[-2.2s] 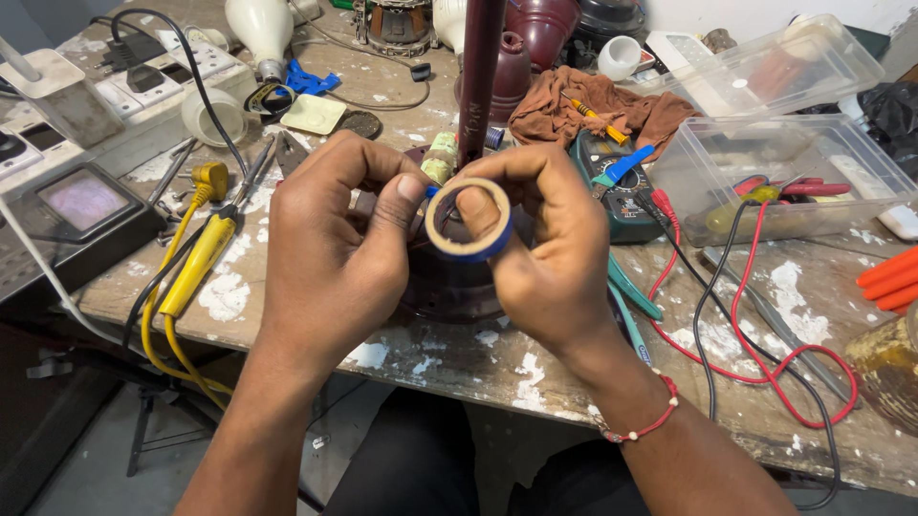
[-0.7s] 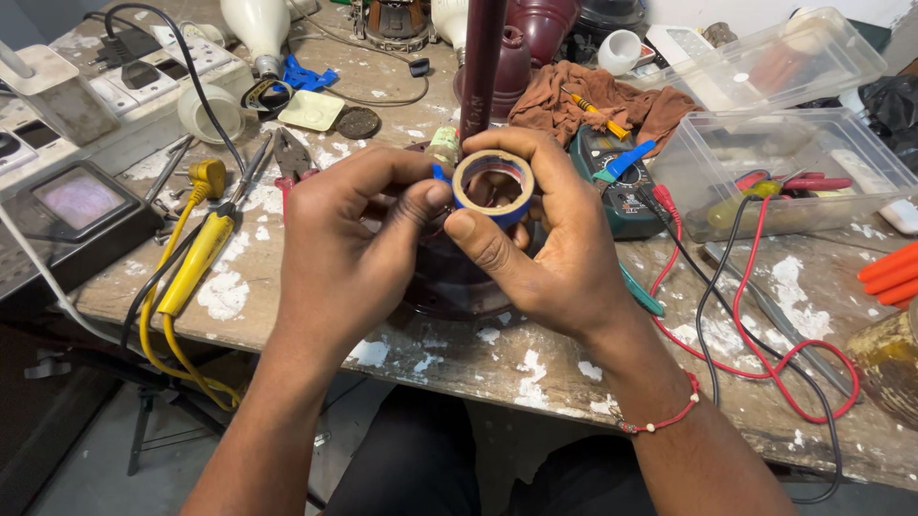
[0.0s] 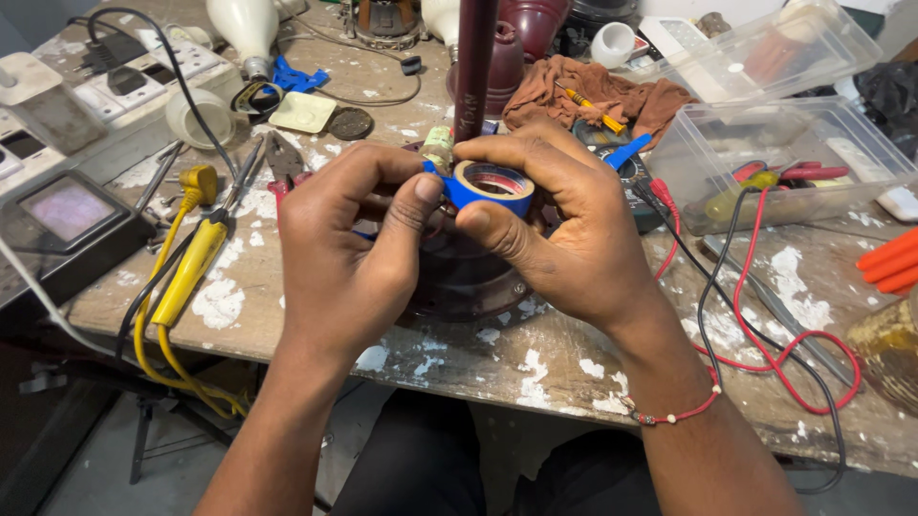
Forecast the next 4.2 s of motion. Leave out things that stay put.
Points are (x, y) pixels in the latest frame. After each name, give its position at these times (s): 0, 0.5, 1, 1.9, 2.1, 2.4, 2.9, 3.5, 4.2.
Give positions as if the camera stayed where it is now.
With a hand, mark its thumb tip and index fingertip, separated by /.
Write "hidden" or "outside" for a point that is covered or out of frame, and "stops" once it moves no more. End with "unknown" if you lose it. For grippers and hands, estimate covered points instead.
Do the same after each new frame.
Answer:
roll of blue electrical tape: (491, 189) (491, 205) (502, 211) (529, 217) (521, 226) (528, 221) (540, 212) (556, 200) (529, 216)
thin black wires with blue-taped joint: (429, 168) (418, 197) (416, 199) (454, 208) (444, 212) (449, 208) (459, 202) (473, 194) (448, 201)
left hand: (432, 177)/(432, 170) (434, 202)/(420, 187) (436, 205)/(423, 189) (471, 216)/(456, 201) (465, 214)/(453, 211) (459, 198)/(456, 218) (446, 182)/(453, 195) (483, 208)/(478, 181) (466, 209)/(443, 203)
right hand: (459, 227)/(466, 160) (444, 249)/(480, 169) (452, 219)/(498, 170) (490, 226)/(501, 205) (477, 235)/(487, 205) (460, 243)/(470, 200) (456, 212)/(468, 184) (507, 215)/(524, 188) (486, 225)/(499, 197)

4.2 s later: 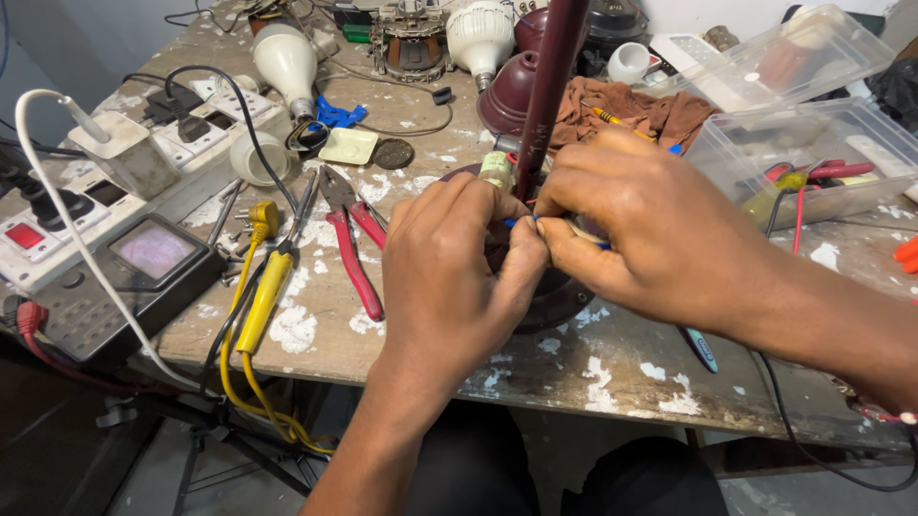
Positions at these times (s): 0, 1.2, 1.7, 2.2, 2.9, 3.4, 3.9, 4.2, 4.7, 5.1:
roll of blue electrical tape: (588, 231) (553, 235) (592, 222) (581, 248) (598, 244) (611, 241) (598, 227) (591, 219) hidden hidden
thin black wires with blue-taped joint: (511, 222) (479, 205) (534, 203) (519, 212) (535, 220) (534, 214) (514, 205) (511, 213) (505, 217) (501, 221)
left hand: (529, 228)/(506, 224) (498, 202)/(491, 200) (522, 216)/(526, 165) (514, 208)/(521, 192) (530, 218)/(533, 209) (519, 216)/(531, 194) (531, 220)/(516, 171) (529, 222)/(523, 205) (525, 228)/(515, 217) (523, 217)/(510, 219)
right hand: (547, 242)/(557, 215) (523, 227)/(533, 209) (540, 222)/(557, 209) (533, 236)/(544, 219) (554, 253)/(557, 231) (555, 225)/(567, 215) (559, 225)/(558, 208) (547, 235)/(554, 202) (544, 232)/(540, 221) (545, 243)/(540, 211)

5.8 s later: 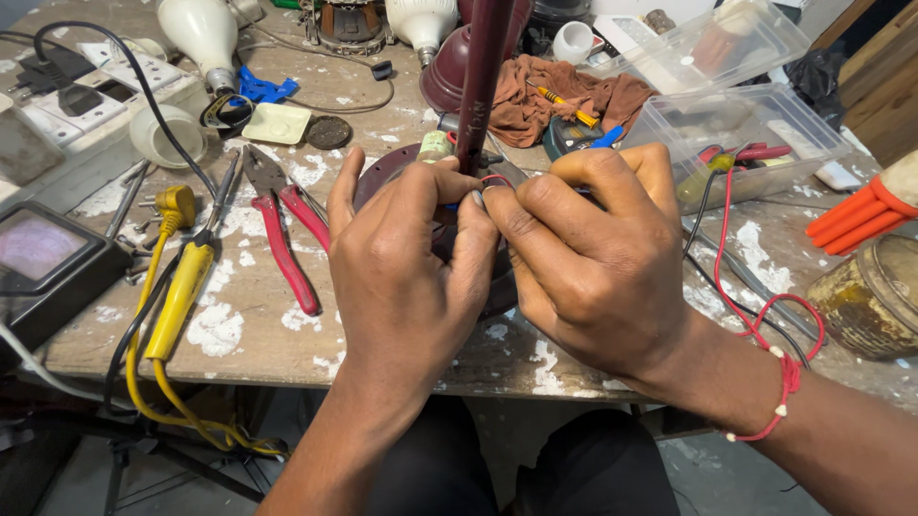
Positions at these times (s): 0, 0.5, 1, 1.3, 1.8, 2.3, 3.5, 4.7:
roll of blue electrical tape: hidden hidden (560, 244) (561, 236) (554, 236) (595, 290) hidden (567, 310)
short strip of blue tape: hidden hidden (389, 149) (387, 151) (397, 129) hidden hidden (368, 212)
thin red lamp wires: (493, 181) (373, 178) (448, 198) (442, 192) (456, 174) (455, 221) (452, 195) (436, 208)
thin black wires with blue-taped joint: (391, 214) (353, 223) (353, 223) (353, 223) (353, 223) hidden (400, 196) (347, 225)
left hand: (471, 204)/(461, 202) (281, 114)/(284, 125) (389, 168)/(396, 137) (393, 170)/(399, 138) (424, 203)/(411, 123) (403, 176)/(411, 149) (376, 222)/(384, 188) (385, 226)/(347, 207)
right hand: (504, 233)/(492, 186) (499, 377)/(467, 342) (487, 223)/(497, 148) (503, 206)/(498, 147) (461, 230)/(491, 158) (557, 289)/(554, 231) (414, 196)/(423, 186) (449, 194)/(446, 187)

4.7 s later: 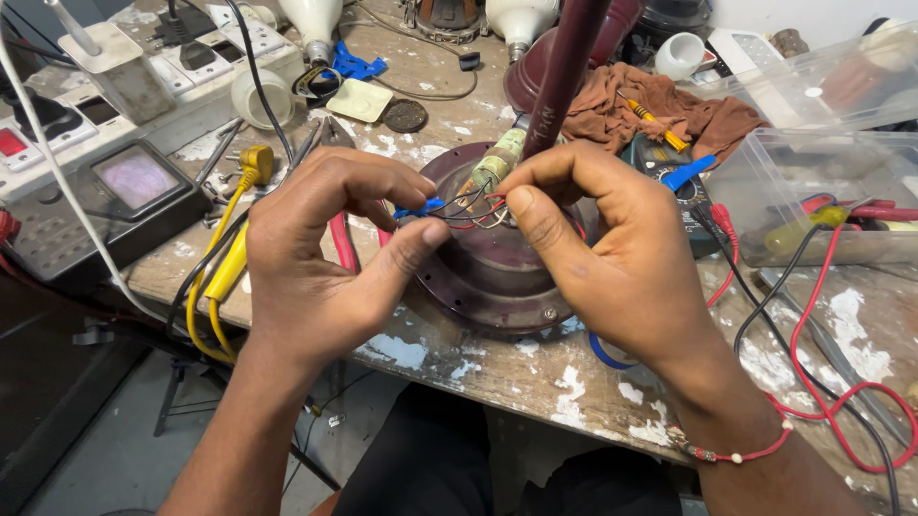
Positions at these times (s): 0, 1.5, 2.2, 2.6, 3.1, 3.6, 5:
short strip of blue tape: (427, 205) (394, 151) (423, 150) (398, 149) (411, 151) (387, 134) (431, 146)
thin red lamp wires: (496, 212) (528, 222) (529, 231) (515, 234) (524, 233) (484, 211) (486, 217)
left hand: (441, 221)/(408, 196) (446, 215)/(369, 142) (467, 232)/(391, 160) (448, 218)/(371, 158) (463, 224)/(387, 158) (443, 202)/(375, 131) (462, 220)/(409, 139)
right hand: (512, 201)/(511, 193) (493, 207)/(504, 209) (484, 215)/(494, 209) (476, 226)/(487, 221) (485, 224)/(497, 217) (498, 218)/(511, 209) (501, 229)/(511, 224)

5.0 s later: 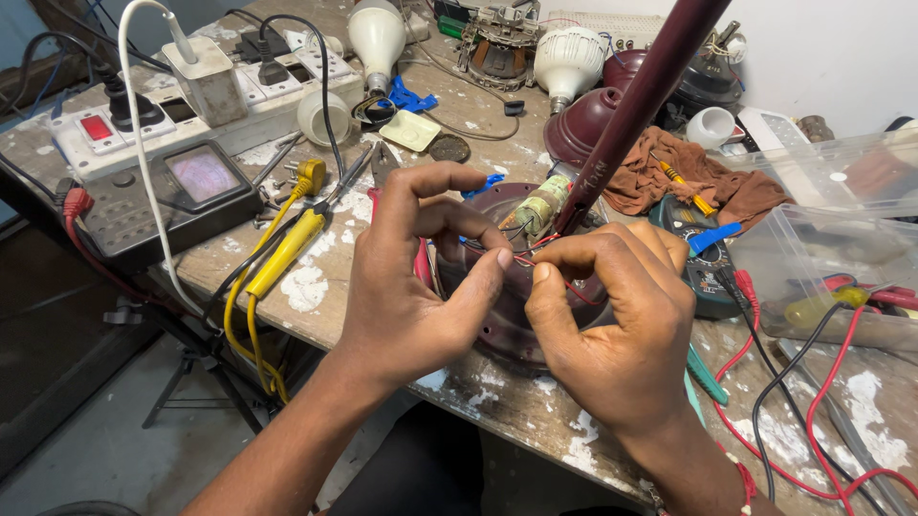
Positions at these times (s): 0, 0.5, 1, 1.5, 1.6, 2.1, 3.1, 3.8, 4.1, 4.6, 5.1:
short strip of blue tape: (483, 185) (456, 224) (474, 159) (506, 178) (502, 184) (465, 215) (525, 208) (485, 158) (520, 201) (468, 246) (521, 230)
thin red lamp wires: (525, 257) (509, 261) (554, 263) (555, 264) (556, 265) (521, 253) hidden (561, 259) (568, 266) (513, 267) (566, 267)
left hand: (501, 256)/(465, 176) (482, 247)/(454, 208) (489, 244)/(455, 159) (502, 255)/(495, 180) (502, 255)/(497, 181) (485, 249)/(459, 203) (508, 264)/(518, 216) (508, 250)/(465, 169) (513, 256)/(519, 213) (500, 266)/(477, 236) (516, 263)/(507, 228)
right hand: (537, 269)/(548, 266) (507, 275)/(517, 260) (528, 264)/(538, 257) (525, 264)/(539, 259) (522, 266)/(536, 258) (525, 261)/(535, 252) (526, 270)/(535, 257) (533, 259)/(541, 251) (527, 267)/(538, 255) (522, 275)/(530, 261) (530, 268)/(539, 260)

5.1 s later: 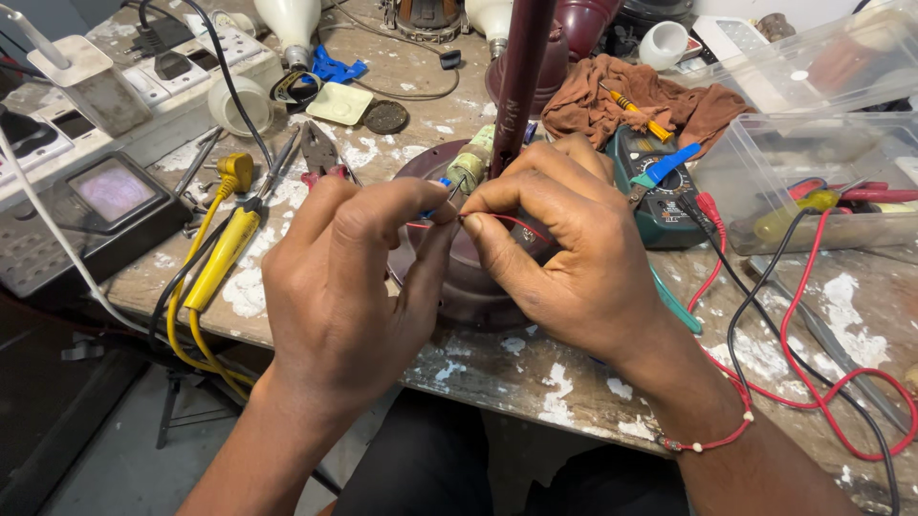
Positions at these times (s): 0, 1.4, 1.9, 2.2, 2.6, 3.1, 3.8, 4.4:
short strip of blue tape: (442, 186) (453, 190) (429, 211) (377, 192) (376, 198) (364, 202) (425, 211) (420, 219)
thin red lamp wires: (502, 218) hidden hidden (419, 225) stops
left hand: (451, 223)/(418, 186) (416, 191)/(428, 167) (408, 202)/(408, 177) (337, 169)/(339, 149) (346, 184)/(346, 159) (338, 184)/(328, 150) (396, 187)/(401, 176) (388, 196)/(389, 185)
right hand: (471, 226)/(478, 215) (448, 215)/(456, 172) (449, 240)/(471, 247) (468, 222)/(462, 217) (404, 228)/(396, 201) (390, 225)/(404, 252) (453, 234)/(438, 208) (453, 252)/(460, 272)

